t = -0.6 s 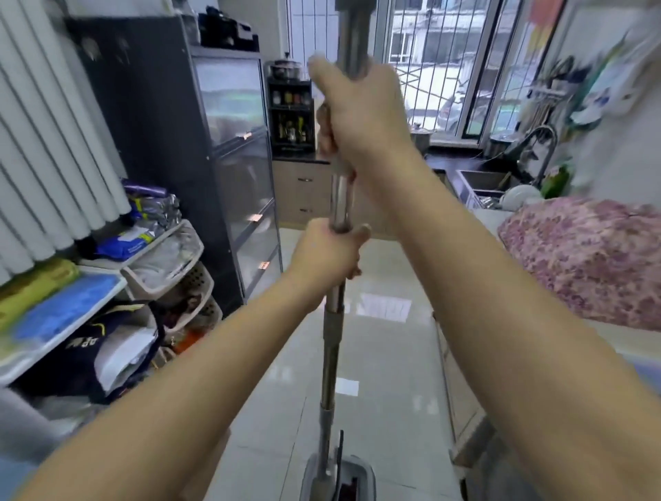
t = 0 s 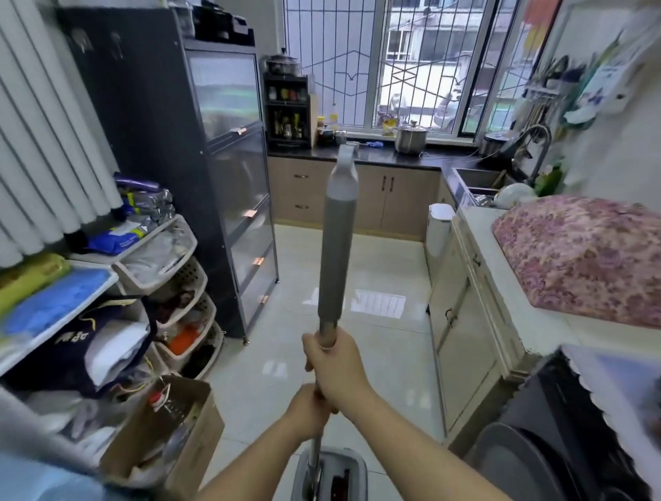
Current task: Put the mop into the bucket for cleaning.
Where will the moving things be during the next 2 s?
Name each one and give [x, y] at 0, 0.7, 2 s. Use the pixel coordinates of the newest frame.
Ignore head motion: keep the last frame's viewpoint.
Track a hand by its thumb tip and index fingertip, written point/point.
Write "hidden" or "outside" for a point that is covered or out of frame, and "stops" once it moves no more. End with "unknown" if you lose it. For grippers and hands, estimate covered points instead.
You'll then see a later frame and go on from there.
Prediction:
mop with metal pole and grey grip: [323, 377] [325, 283] [326, 380]
left hand: [326, 402]/[335, 411] [338, 293]/[336, 307] [327, 414]/[330, 418]
right hand: [306, 340]/[313, 354] [310, 197]/[314, 209] [309, 347]/[313, 360]

